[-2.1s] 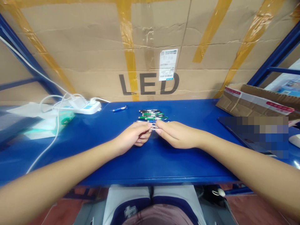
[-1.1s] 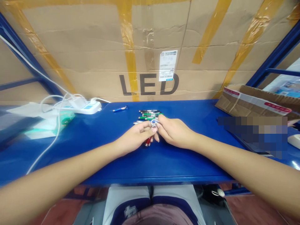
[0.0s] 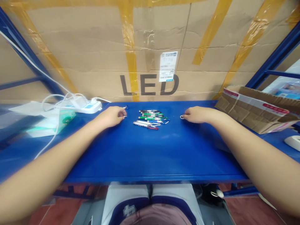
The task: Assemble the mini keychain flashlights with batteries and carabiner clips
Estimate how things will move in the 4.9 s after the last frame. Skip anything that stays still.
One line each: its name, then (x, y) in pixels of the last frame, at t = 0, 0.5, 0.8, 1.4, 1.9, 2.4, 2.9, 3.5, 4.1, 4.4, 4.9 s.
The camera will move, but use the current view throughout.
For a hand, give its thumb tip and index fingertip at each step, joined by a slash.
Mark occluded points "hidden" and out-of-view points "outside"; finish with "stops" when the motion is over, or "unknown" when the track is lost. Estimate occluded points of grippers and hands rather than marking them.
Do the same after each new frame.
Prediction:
silver mini flashlight: (141, 124) (142, 125) (143, 126) (142, 128) (144, 131) (148, 132) hidden hidden hidden (145, 142) (135, 129)
red carabiner clip: (153, 128) (153, 128) (151, 128) (150, 131) (153, 131) (153, 130) (153, 129) (153, 127) (153, 126) (153, 126) (165, 113)
left hand: (124, 117)/(126, 117) (143, 127)/(144, 125) (145, 130)/(148, 125) (145, 130)/(145, 130) (149, 133)/(152, 132) (151, 126)/(147, 136) (151, 122)/(147, 130) (152, 126)/(148, 131) (154, 129)/(148, 132) (157, 138)/(151, 133) (150, 126)/(150, 127)
right hand: (182, 116)/(186, 120) (163, 121)/(166, 122) (157, 133)/(156, 132) (157, 134)/(153, 128) (157, 133)/(159, 132) (156, 133)/(159, 132) (154, 129)/(158, 137) (155, 131)/(158, 132) (156, 129)/(159, 131) (154, 129)/(158, 129) (164, 116)/(166, 119)

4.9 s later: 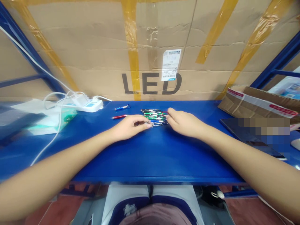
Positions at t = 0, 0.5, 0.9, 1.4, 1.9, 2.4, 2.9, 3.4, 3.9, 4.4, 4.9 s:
silver mini flashlight: (136, 127) (131, 119) (127, 119) (122, 118) stops
red carabiner clip: (167, 113) (180, 119) (182, 119) (185, 120) stops
silver carabiner clip: (157, 124) (157, 124) (157, 124) (156, 128) (154, 132) (152, 130) (155, 126) stops
left hand: (152, 126)/(152, 126) (129, 121)/(132, 120) (126, 120)/(134, 117) (149, 132)/(151, 130) (152, 130)/(153, 130) (152, 127)/(151, 130) (152, 125)/(151, 127) (154, 124)/(152, 130) (155, 126)/(152, 131) stops
right hand: (166, 116)/(168, 118) (179, 119)/(185, 122) (163, 126)/(161, 123) (161, 125)/(159, 127) (155, 134)/(157, 135) (153, 133)/(158, 135) (154, 130)/(163, 134) (155, 130)/(160, 136) (155, 131)/(161, 136) (156, 132)/(161, 135) (156, 128)/(161, 134)

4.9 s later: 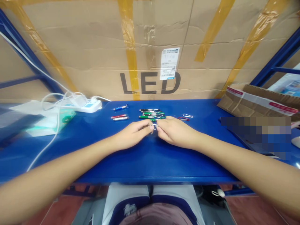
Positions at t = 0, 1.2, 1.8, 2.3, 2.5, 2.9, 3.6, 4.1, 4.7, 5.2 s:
silver mini flashlight: hidden (145, 140) (150, 134) (126, 120) (127, 117) (125, 118) (120, 121) stops
silver carabiner clip: (155, 126) (154, 124) (158, 122) (179, 123) (180, 121) hidden hidden hidden (185, 121) (185, 121)
blue mini flashlight: hidden hidden (155, 125) (155, 125) (155, 125) (155, 125) (152, 128) (149, 130) (149, 136) hidden
blue carabiner clip: hidden hidden hidden (167, 121) (167, 121) (167, 122) (154, 130) (154, 130) (156, 131) (154, 133)
left hand: (155, 126)/(151, 133) (160, 132)/(154, 139) (156, 137)/(154, 140) (126, 120)/(128, 122) (126, 118)/(130, 118) (135, 121)/(136, 120) (151, 131)/(152, 131) (150, 132)/(151, 130) (155, 130)/(147, 140) (155, 129)/(153, 134)
right hand: (155, 128)/(160, 133) (154, 127)/(158, 133) (160, 123)/(164, 129) (179, 123)/(184, 129) (179, 120)/(187, 122) (171, 123)/(168, 122) (157, 129)/(159, 131) (156, 130)/(158, 131) (157, 133)/(159, 133) (154, 136)/(160, 136)

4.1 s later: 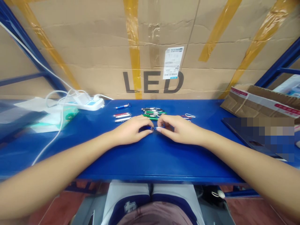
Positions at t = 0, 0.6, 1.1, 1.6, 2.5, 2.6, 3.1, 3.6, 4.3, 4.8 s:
blue mini flashlight: (151, 129) (151, 135) hidden hidden hidden hidden (147, 139) (136, 123) (130, 119) (127, 114)
blue carabiner clip: (156, 129) (158, 130) (156, 132) (156, 128) (158, 129) (157, 126) (157, 124) (174, 124) hidden hidden
left hand: (153, 131)/(153, 130) (157, 129)/(149, 139) (157, 128)/(155, 133) (156, 124)/(149, 133) (157, 126)/(151, 136) (156, 125)/(151, 137) (161, 135)/(160, 135) (139, 124)/(141, 124) (123, 121)/(132, 120) (120, 118)/(129, 117)
right hand: (159, 129)/(160, 130) (160, 133)/(161, 132) (156, 136)/(163, 136) (157, 131)/(162, 132) (160, 133)/(163, 134) (160, 130)/(163, 131) (159, 128)/(163, 129) (175, 122)/(180, 129) (169, 121)/(169, 123) (168, 121)/(168, 123)

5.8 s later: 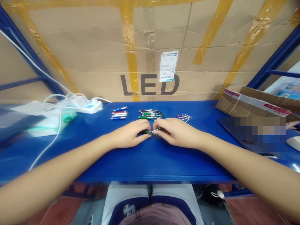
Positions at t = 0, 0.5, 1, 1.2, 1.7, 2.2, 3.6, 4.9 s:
green mini flashlight: (148, 132) (148, 131) (148, 133) (148, 135) (148, 135) (149, 135) (149, 142) (146, 140)
left hand: (151, 135)/(152, 134) (153, 131)/(150, 135) (151, 130)/(147, 136) (152, 131)/(144, 138) (151, 130)/(145, 136) (153, 129)/(144, 136) (158, 135)/(154, 138) (156, 134)/(149, 138)
right hand: (155, 131)/(156, 133) (155, 133)/(158, 132) (154, 136)/(157, 132) (155, 135)/(160, 135) (153, 137)/(160, 137) (153, 137)/(158, 137) (155, 129)/(159, 130) (155, 129)/(161, 131)

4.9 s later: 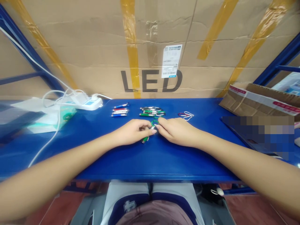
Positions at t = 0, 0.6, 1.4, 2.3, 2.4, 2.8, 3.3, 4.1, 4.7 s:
green mini flashlight: (147, 137) (146, 133) (141, 128) (125, 113) (123, 114) (118, 116) stops
green carabiner clip: (154, 124) (154, 121) (162, 123) (177, 117) hidden hidden hidden (183, 118) (183, 118)
green mini flashlight: (147, 115) (147, 115) (147, 115) (147, 115) (147, 115) (149, 116) (146, 128) (147, 129) (146, 126)
green carabiner clip: (160, 114) (160, 114) (160, 114) (160, 114) (160, 114) (157, 120) (157, 125) (158, 127) (155, 126)
left hand: (157, 132)/(150, 135) (157, 132)/(151, 136) (148, 131)/(148, 131) (125, 114)/(128, 115) (132, 116)/(134, 114) (145, 121)/(148, 115) (149, 129)/(148, 127) (154, 132)/(152, 131) (154, 128)/(152, 129)
right hand: (157, 127)/(162, 129) (156, 125)/(160, 129) (164, 121)/(168, 128) (178, 113)/(177, 112) (170, 116)/(166, 112) (162, 122)/(159, 121) (159, 126)/(159, 125) (160, 129)/(156, 126) (154, 131)/(162, 133)

